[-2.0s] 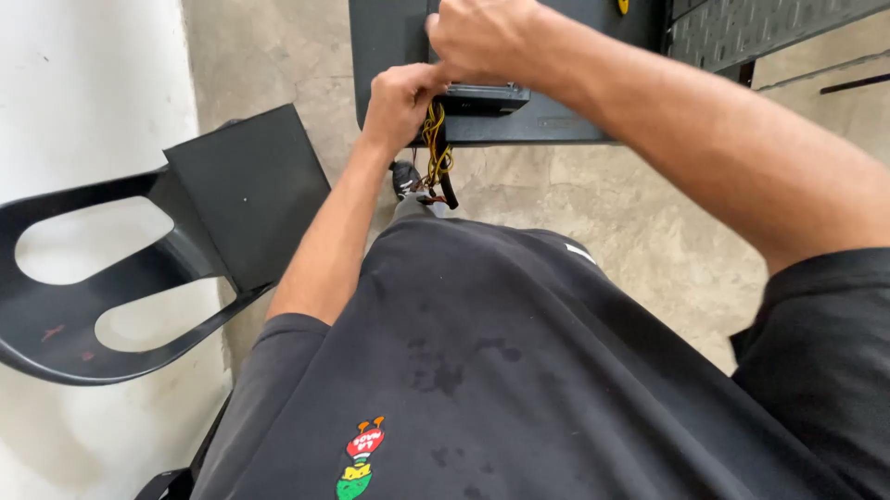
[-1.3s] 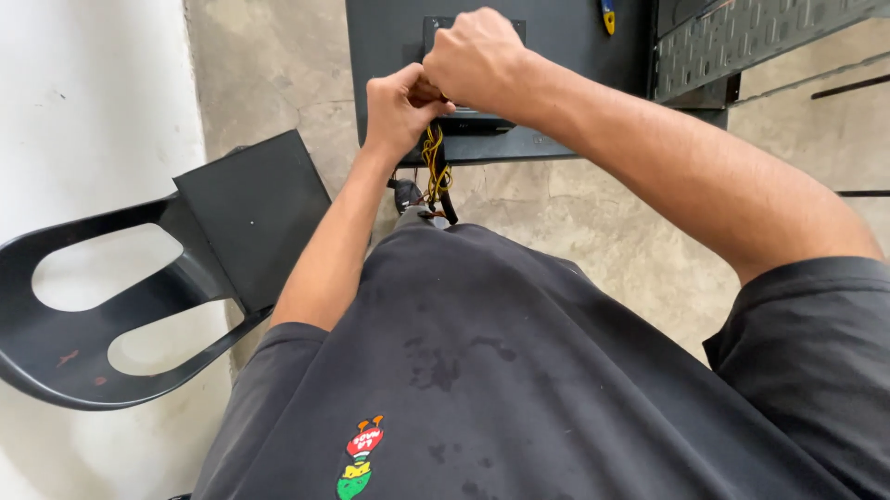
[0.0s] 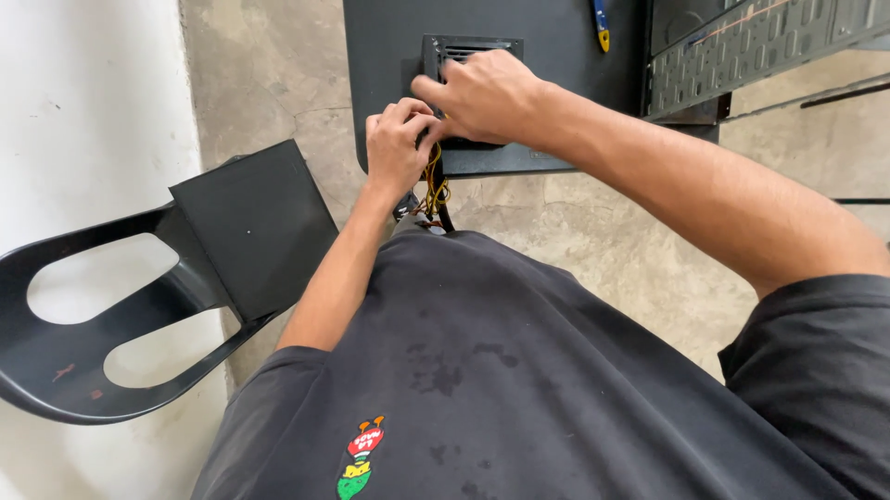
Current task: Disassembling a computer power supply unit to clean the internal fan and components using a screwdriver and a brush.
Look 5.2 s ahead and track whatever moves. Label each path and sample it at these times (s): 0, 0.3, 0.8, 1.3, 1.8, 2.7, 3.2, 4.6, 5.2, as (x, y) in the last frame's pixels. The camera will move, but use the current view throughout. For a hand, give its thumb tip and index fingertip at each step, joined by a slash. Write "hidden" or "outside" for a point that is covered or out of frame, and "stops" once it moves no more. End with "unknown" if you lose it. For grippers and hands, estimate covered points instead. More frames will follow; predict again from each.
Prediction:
yellow-handled screwdriver: hidden hidden hidden hidden hidden (553, 116) (577, 140) (559, 91) (551, 99)
left hand: (439, 124)/(435, 128) (434, 131)/(431, 131) (432, 129)/(436, 131) (441, 139)/(430, 132) (432, 140)/(422, 123) outside outside (509, 132)/(521, 121) (508, 138)/(522, 121)
right hand: (427, 125)/(436, 89) (435, 125)/(460, 97) (452, 104)/(442, 101) (429, 106)/(423, 103) (424, 109)/(411, 105) (566, 125)/(570, 114) (587, 147)/(588, 143) (551, 93)/(557, 83) (544, 103)/(546, 89)

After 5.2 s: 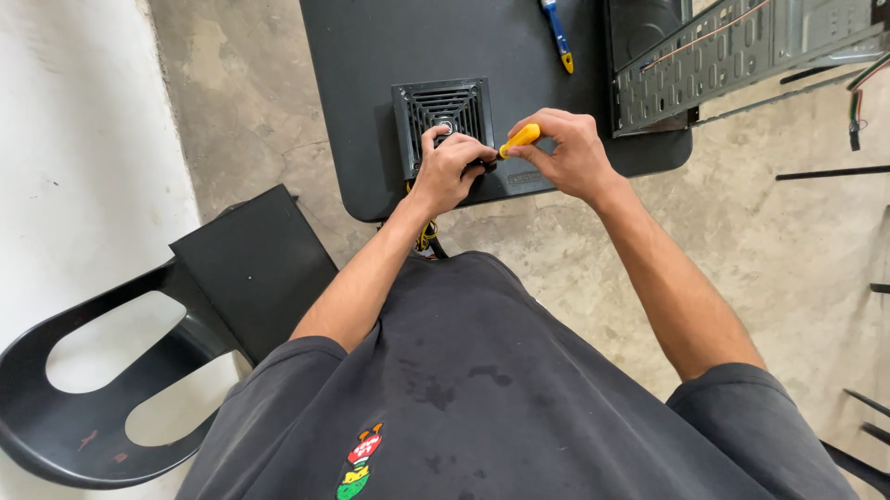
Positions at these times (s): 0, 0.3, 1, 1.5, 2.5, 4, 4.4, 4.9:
yellow-handled screwdriver: (515, 142) (507, 152) (506, 148) (504, 152) (501, 159) (506, 109) (542, 139) (546, 82)
left hand: (484, 170)/(494, 154) (497, 163)/(499, 159) (496, 159)/(497, 159) (505, 163)/(474, 169) (490, 154)/(481, 165) (449, 114)/(446, 108) (353, 11)/(350, 7) outside
right hand: (509, 146)/(509, 133) (505, 162)/(501, 150) (501, 152)/(529, 149) (463, 157)/(523, 141) (471, 157)/(504, 129) (532, 117)/(524, 116) (562, 167)/(555, 167) (556, 129)/(551, 128)

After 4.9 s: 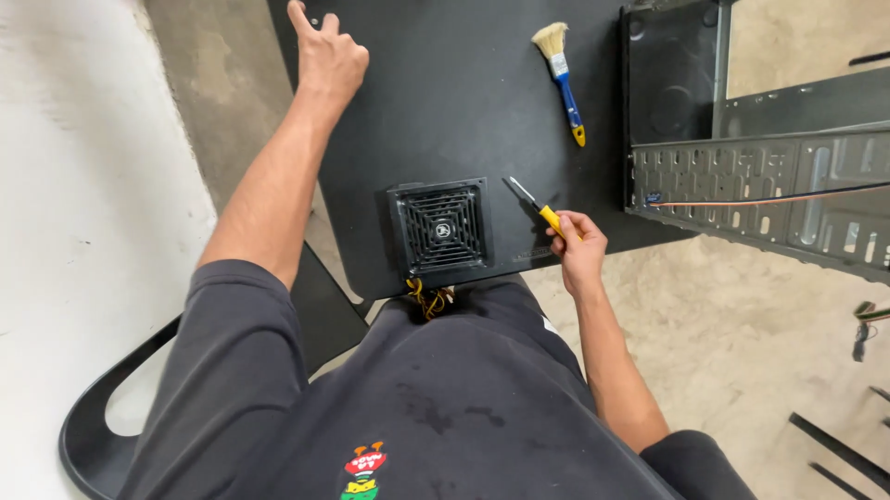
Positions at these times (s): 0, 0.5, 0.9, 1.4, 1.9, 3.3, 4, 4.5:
yellow-handled screwdriver: (542, 211) (542, 193) (527, 181) (540, 198) (540, 198) (452, 212) (417, 195) hidden
left hand: (339, 67)/(346, 76) (356, 93)/(338, 75) (361, 146)/(355, 136) (409, 229)/(384, 204) (409, 228)/(385, 199) (426, 240)/(391, 202) (424, 237)/(394, 203) (396, 212)/(396, 217)
right hand: (561, 217)/(556, 214) (550, 207)/(551, 206) (520, 195)/(536, 184) (489, 220)/(491, 203) (493, 227)/(498, 210) (467, 225)/(462, 214) (423, 201)/(420, 186) (382, 221)/(382, 221)

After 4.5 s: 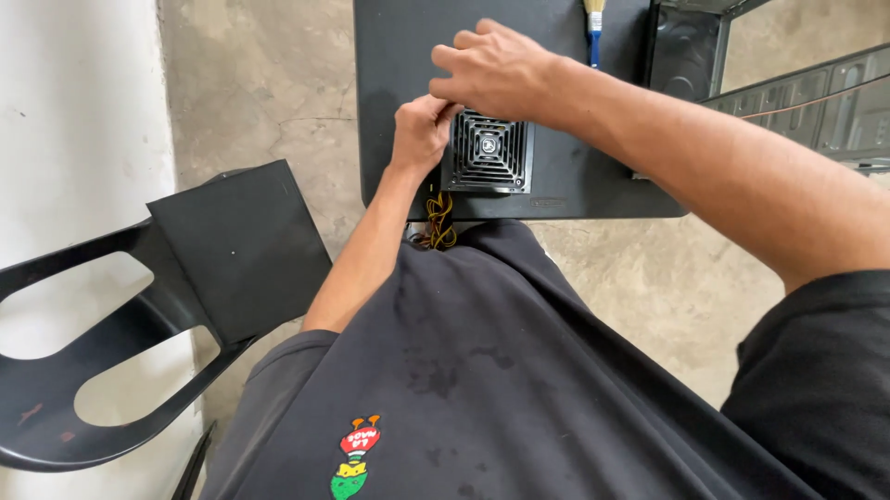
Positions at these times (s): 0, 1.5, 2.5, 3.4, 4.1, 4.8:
black power supply unit with fan grille and cables: (488, 146) (486, 142) (475, 162) (478, 151) stops
yellow-handled screwdriver: hidden (476, 71) (594, 190) (577, 79) (574, 74) (555, 96)
left hand: (457, 103)/(455, 110) (457, 100)/(452, 102) outside (534, 94)/(548, 98) (543, 90)/(549, 96) (537, 102)/(542, 102)
right hand: (458, 91)/(458, 91) (498, 56)/(483, 69) (607, 203)/(611, 196) (577, 72)/(584, 66) (571, 57)/(580, 68) (556, 102)/(563, 81)

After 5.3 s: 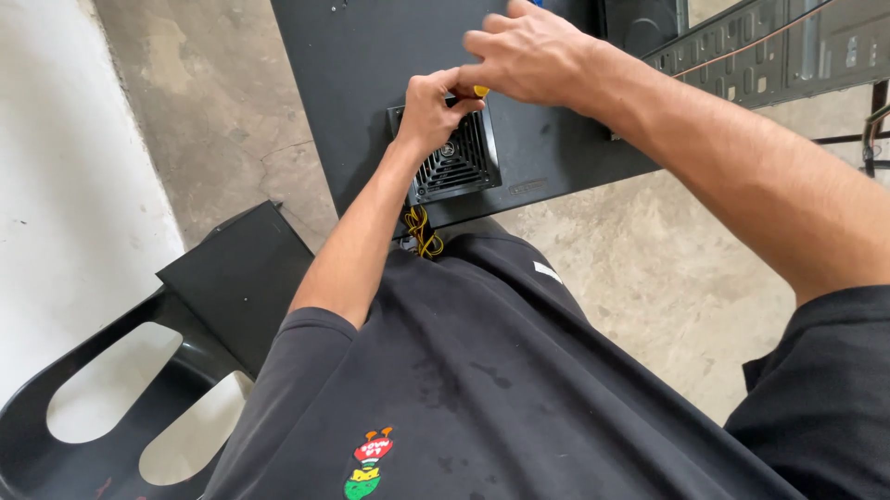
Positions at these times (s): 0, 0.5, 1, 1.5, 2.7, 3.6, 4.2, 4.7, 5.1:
yellow-handled screwdriver: (480, 90) (495, 87) (489, 81) (478, 89) (493, 83) (498, 83) (517, 84) (498, 86) (494, 84)
left hand: (484, 103)/(480, 92) (492, 104)/(501, 64) (491, 101)/(481, 80) (482, 97)/(486, 85) (461, 107)/(479, 91) (462, 105)/(477, 99) (469, 103)/(477, 83) (472, 117)/(472, 96) (472, 118)/(468, 102)
right hand: (485, 72)/(475, 79) (514, 62)/(517, 70) (503, 62)/(511, 71) (484, 75)/(477, 71) (489, 65)/(525, 71) (499, 77)/(498, 54) (518, 90)/(527, 63) (498, 82)/(524, 76) (500, 81)/(515, 74)

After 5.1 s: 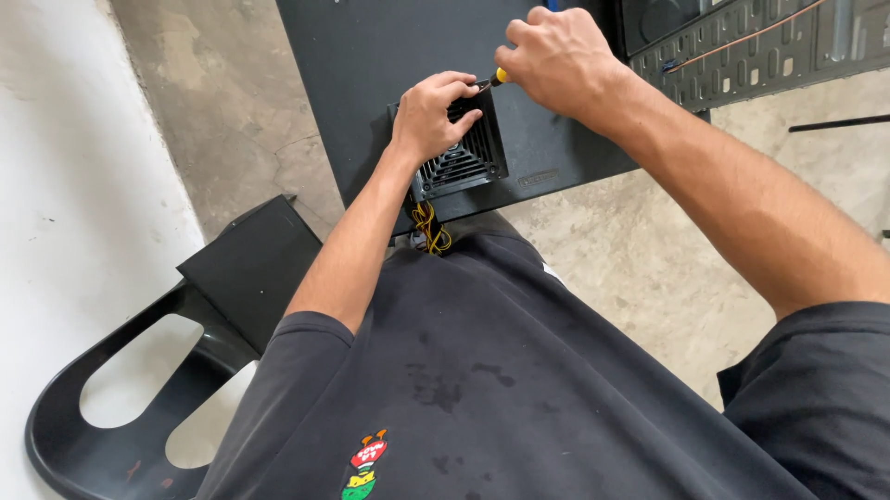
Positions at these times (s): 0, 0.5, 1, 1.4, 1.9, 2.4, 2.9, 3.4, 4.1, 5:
yellow-handled screwdriver: (499, 76) (491, 82) (511, 88) (529, 104) (523, 112) (516, 146) (532, 166) (531, 160) hidden hidden
left hand: (478, 112)/(474, 96) (478, 112)/(474, 95) (479, 110)/(480, 88) (474, 95)/(469, 106) (494, 182)/(474, 61) (465, 204)/(428, 131) (481, 185)/(484, 167) (482, 182)/(485, 168) (496, 171)/(501, 173) (497, 170)/(495, 171)
right hand: (506, 73)/(521, 65) (512, 58)/(511, 66) (513, 88)/(543, 85) (537, 116)/(543, 101) (515, 123)/(522, 134) (527, 157)/(517, 141) (544, 166)/(537, 161) (540, 161)/(536, 151) (517, 161)/(534, 172) (491, 172)/(487, 163)

